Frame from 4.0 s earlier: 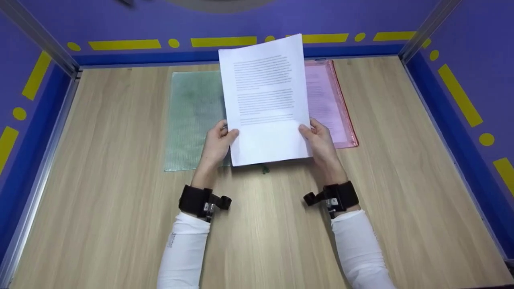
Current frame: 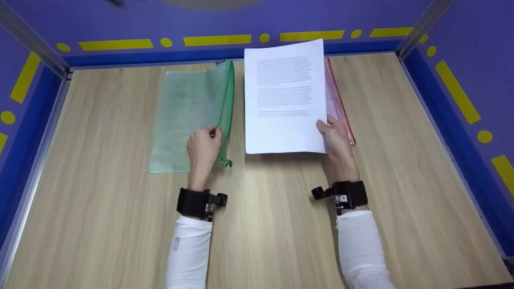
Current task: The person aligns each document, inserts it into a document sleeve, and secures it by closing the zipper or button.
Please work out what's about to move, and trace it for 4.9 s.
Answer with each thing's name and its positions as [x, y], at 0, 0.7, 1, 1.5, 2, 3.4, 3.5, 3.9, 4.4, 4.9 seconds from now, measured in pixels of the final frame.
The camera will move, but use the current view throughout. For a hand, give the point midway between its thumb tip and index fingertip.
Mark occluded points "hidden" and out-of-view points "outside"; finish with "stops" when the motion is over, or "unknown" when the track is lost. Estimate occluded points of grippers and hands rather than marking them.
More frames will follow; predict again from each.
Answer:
white printed paper stack: hidden [284, 109] [290, 104] [289, 104] [289, 106] [279, 105] [278, 104] [275, 106] [271, 107] [269, 109]

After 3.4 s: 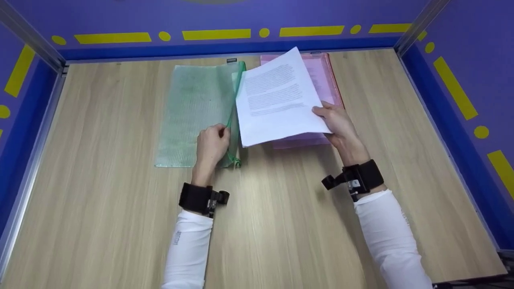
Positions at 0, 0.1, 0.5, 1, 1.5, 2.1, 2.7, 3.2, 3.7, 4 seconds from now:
white printed paper stack: [279, 100] [279, 99] [276, 101] [271, 102] [269, 104] [270, 101] [266, 103] [259, 106] [252, 112] [253, 112]
right hand: [314, 108] [313, 109] [309, 112] [304, 114] [302, 117] [303, 108] [297, 112] [287, 118] [283, 122] [287, 126]

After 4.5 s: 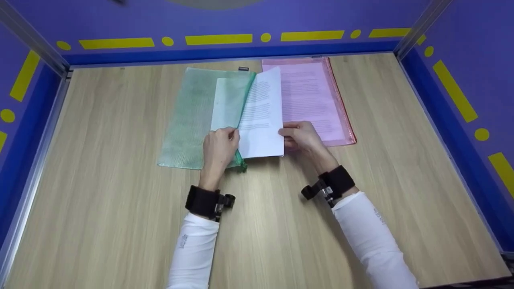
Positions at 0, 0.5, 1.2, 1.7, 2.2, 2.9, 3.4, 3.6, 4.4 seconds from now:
white printed paper stack: [248, 114] [237, 114] [230, 114] [223, 114] [219, 114] [212, 115] stops
right hand: [282, 133] [272, 133] [264, 133] [258, 133] [253, 133] [247, 133] [248, 131] [261, 128] [291, 123]

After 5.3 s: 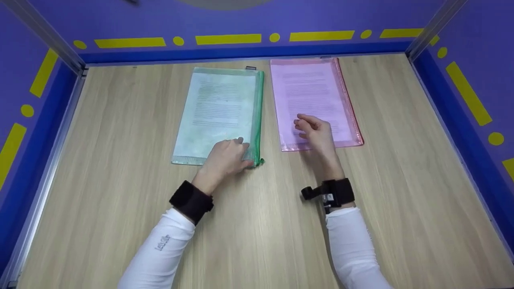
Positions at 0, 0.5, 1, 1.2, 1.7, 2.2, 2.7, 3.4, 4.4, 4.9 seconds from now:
white printed paper stack: [218, 113] [218, 113] [217, 113] [217, 113] [218, 111] [219, 111] [221, 111] [221, 112] [224, 115] [229, 116]
left hand: [253, 159] [257, 161] [251, 154] [248, 150] [242, 132] [244, 130] [250, 135] [253, 138] [256, 141] [252, 138]
right hand: [300, 122] [298, 122] [294, 122] [294, 123] [289, 125] [276, 127] [257, 141] [259, 143] [271, 134] [276, 130]

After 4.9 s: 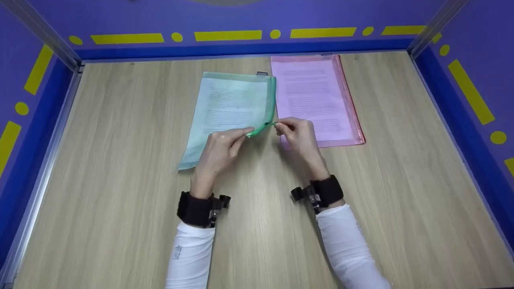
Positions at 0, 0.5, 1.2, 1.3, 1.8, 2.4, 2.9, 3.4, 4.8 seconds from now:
white printed paper stack: [229, 114] [238, 114] [251, 111] [251, 111] [254, 110] [252, 110] [249, 110] [251, 109] [264, 111]
green mesh zipper sleeve: [230, 114] [239, 114] [252, 111] [252, 111] [255, 110] [253, 110] [250, 110] [252, 109] [265, 112]
left hand: [253, 136] [243, 132] [228, 128] [226, 128] [213, 125] [201, 124] [193, 124] [198, 122] [275, 157]
right hand: [277, 128] [285, 125] [299, 121] [300, 121] [310, 120] [320, 118] [330, 118] [327, 114] [287, 129]

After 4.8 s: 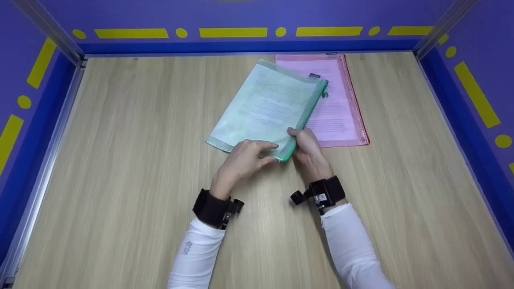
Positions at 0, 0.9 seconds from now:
left hand: [279, 156] [225, 120]

